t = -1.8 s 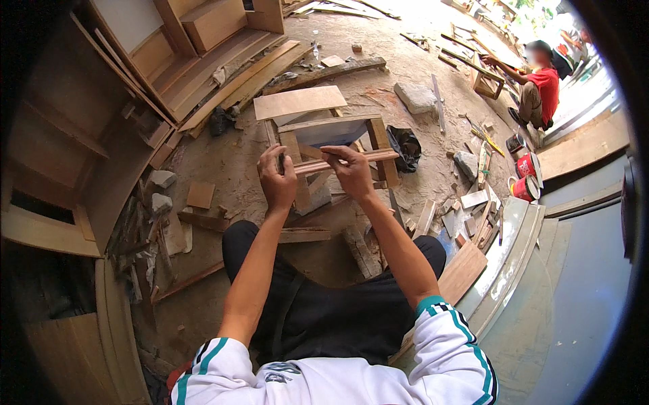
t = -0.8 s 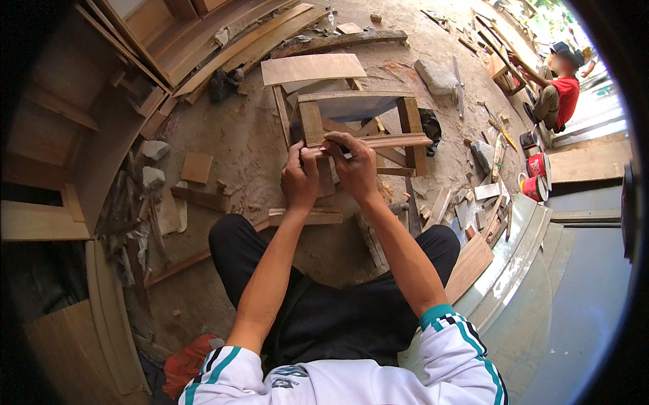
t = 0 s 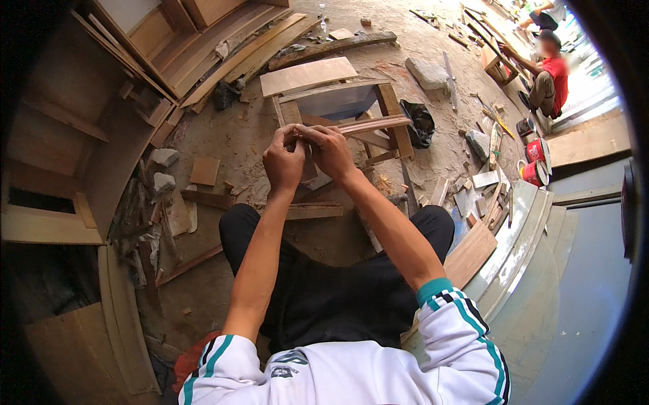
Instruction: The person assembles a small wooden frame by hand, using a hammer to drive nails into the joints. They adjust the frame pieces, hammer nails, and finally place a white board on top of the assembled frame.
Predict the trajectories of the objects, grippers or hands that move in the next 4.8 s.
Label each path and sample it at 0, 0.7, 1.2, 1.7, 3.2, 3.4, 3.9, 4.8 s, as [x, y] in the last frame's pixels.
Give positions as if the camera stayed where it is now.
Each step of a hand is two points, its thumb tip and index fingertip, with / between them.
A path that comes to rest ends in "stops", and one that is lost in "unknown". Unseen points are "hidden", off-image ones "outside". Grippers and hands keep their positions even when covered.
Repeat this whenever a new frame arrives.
grooved wooden strip: [357, 127] [351, 129] [348, 127] [343, 129] [366, 130] [365, 129] [352, 125] [353, 124]
claw hammer with wooden handle: hidden [391, 219] [391, 212] [386, 198] [331, 126] [328, 125] [304, 124] [306, 121]
left hand: [298, 135]/[295, 125] [295, 134]/[292, 131] [289, 134]/[287, 131] [294, 132]/[292, 129] [308, 132]/[305, 128] [305, 132]/[302, 128] [287, 135]/[282, 130] [289, 133]/[286, 130]
right hand: [307, 141]/[297, 125] [400, 162]/[400, 164] [385, 226]/[398, 220] [386, 210]/[394, 215] [324, 141]/[339, 133] [322, 141]/[337, 133] [305, 139]/[317, 128] [310, 137]/[318, 128]

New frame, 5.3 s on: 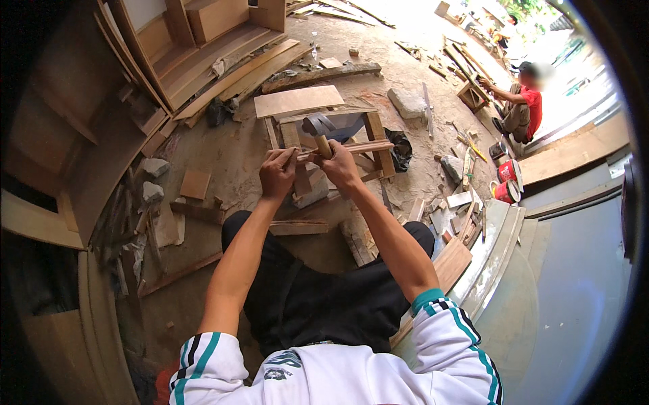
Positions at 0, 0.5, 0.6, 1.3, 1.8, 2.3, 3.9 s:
claw hammer with wooden handle: [321, 140] [324, 146] [317, 148] [314, 142] [313, 144] [318, 134] [309, 148]

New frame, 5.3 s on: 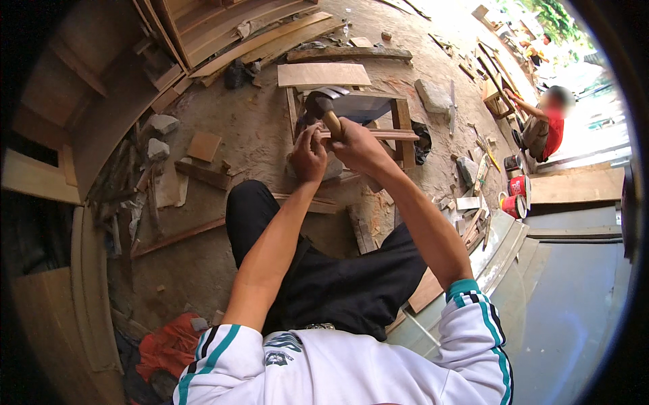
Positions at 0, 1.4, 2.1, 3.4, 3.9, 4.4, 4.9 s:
grooved wooden strip: [373, 134] [387, 132] [392, 134] [381, 134] [384, 135] [374, 134] [375, 133]
claw hammer with wooden handle: [330, 116] [347, 105] [351, 106] [343, 112] [347, 110] [341, 118] [353, 118]
left hand: [316, 132]/[318, 127] [302, 129]/[307, 141] [313, 129]/[312, 119] [313, 130]/[312, 127] [314, 130]/[314, 127] [316, 133]/[316, 130] [311, 130]/[309, 127]
right hand: [328, 138]/[336, 131] [331, 125]/[345, 121] [340, 126]/[354, 122] [332, 135]/[343, 129] [333, 136]/[342, 129] [334, 141]/[343, 135] [342, 135]/[354, 128]

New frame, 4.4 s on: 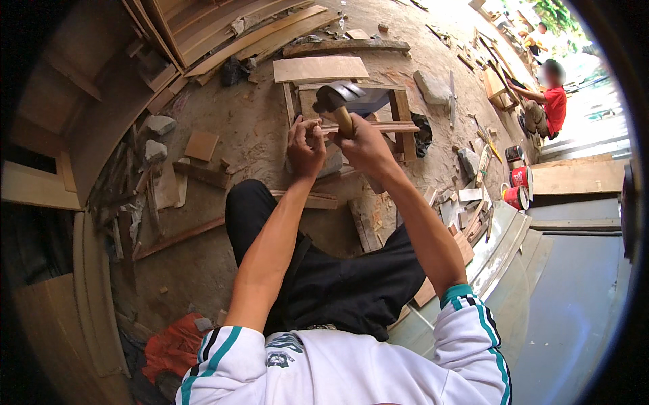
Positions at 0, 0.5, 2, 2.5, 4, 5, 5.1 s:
grooved wooden strip: [375, 127] [376, 126] [366, 133] [366, 133] [374, 134] [364, 141] [364, 141]
claw hammer with wooden handle: [341, 111] [353, 111] [375, 126] [384, 136] [430, 161] [399, 158] [398, 157]
short narrow wooden beam: [312, 199] [312, 199] [262, 165] [303, 200] [329, 204] stops
thick weathered wooden block: [364, 225] [364, 225] [364, 225] [364, 225] [284, 176] [289, 126] [289, 126]
left hand: [315, 127]/[316, 124] [311, 125]/[308, 121] [256, 154]/[247, 151] [311, 206]/[292, 193] [273, 163]/[284, 159] [271, 105]/[292, 117] [272, 106]/[291, 118]
right hand: [334, 135]/[343, 128] [342, 128]/[354, 121] [361, 136]/[370, 130] [368, 146]/[374, 146] [415, 158]/[420, 162] [377, 161]/[381, 156] [376, 161]/[379, 157]

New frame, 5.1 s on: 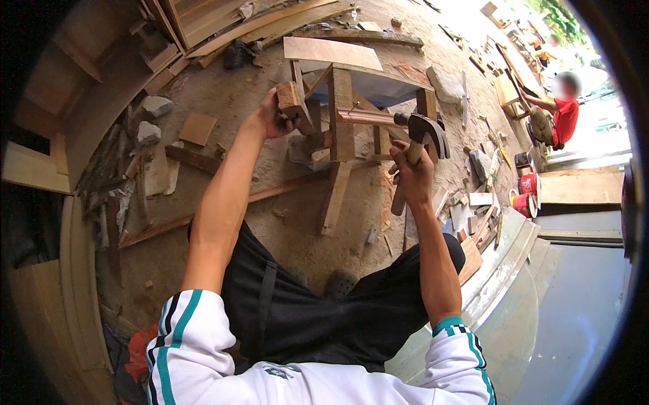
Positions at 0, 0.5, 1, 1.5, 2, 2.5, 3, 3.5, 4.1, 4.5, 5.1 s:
small wooden frame: [378, 115] [378, 115] [378, 115] [378, 115] [378, 115] [376, 117] [373, 110] [378, 107] [390, 121] [392, 112] [397, 121]
grooved wooden strip: [386, 119] [386, 119] [386, 119] [386, 119] [386, 119] [390, 119] [387, 105] [397, 112] [417, 131] [426, 125] [430, 133]
claw hammer with wooden handle: [417, 148] [408, 149] [394, 149] [392, 154] [403, 168] [438, 169] [445, 139] [445, 141] [459, 164] [459, 170] [418, 176]
thick weathered wooden block: [295, 106] [316, 113] [320, 115] [319, 117] [318, 116] [314, 121] [317, 128] [329, 128] [329, 122] [313, 124] [338, 126]
left hand: [278, 85]/[297, 100] [317, 94]/[323, 108] [321, 95]/[329, 107] [320, 95]/[326, 108] [319, 96]/[322, 113] [312, 95]/[331, 113] [304, 100]/[325, 122] [318, 106]/[333, 129] [325, 104]/[340, 125] [306, 110]/[322, 126] [335, 109]/[345, 126]
right hand: [393, 150]/[395, 147] [383, 152]/[387, 151] [364, 153]/[375, 144] [360, 157]/[370, 148] [387, 155]/[384, 155] [423, 149]/[434, 150] [430, 137]/[439, 127] [430, 140]/[442, 133] [445, 154]/[455, 154] [442, 162]/[449, 169] [402, 161]/[407, 171]

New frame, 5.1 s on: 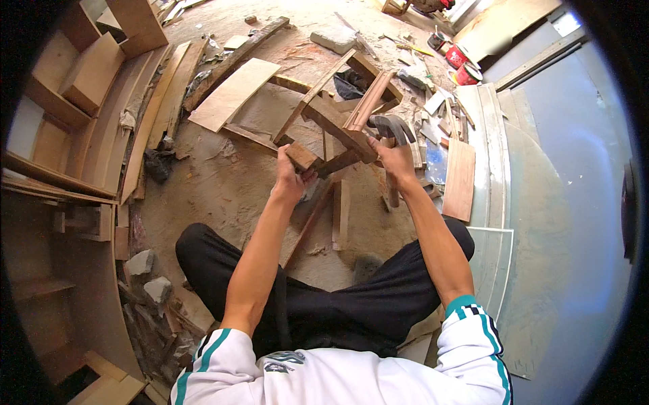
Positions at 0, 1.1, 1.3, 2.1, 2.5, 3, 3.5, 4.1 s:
grooved wooden strip: [370, 100] [363, 101] [359, 100] [356, 100] [360, 98] stops
claw hammer with wooden handle: [390, 142] [379, 143] [376, 142] [371, 143] [374, 142] stops
thick weathered wooden block: [303, 159] [313, 148] [310, 152] [308, 147] [307, 147] [311, 145] [310, 143] [295, 141]
left hand: [286, 145]/[304, 151] [307, 134]/[304, 146] [327, 161]/[299, 140] [324, 156]/[296, 138] [321, 157]/[291, 142] [326, 155]/[298, 135] [313, 163]/[303, 124] [292, 144]/[284, 156]
right hand: [370, 141]/[378, 144] [357, 153]/[362, 151] [356, 156]/[361, 147] [354, 152]/[359, 149] [356, 154]/[362, 155] [358, 150]/[361, 146] [355, 151]/[365, 147] [356, 153]/[366, 143]

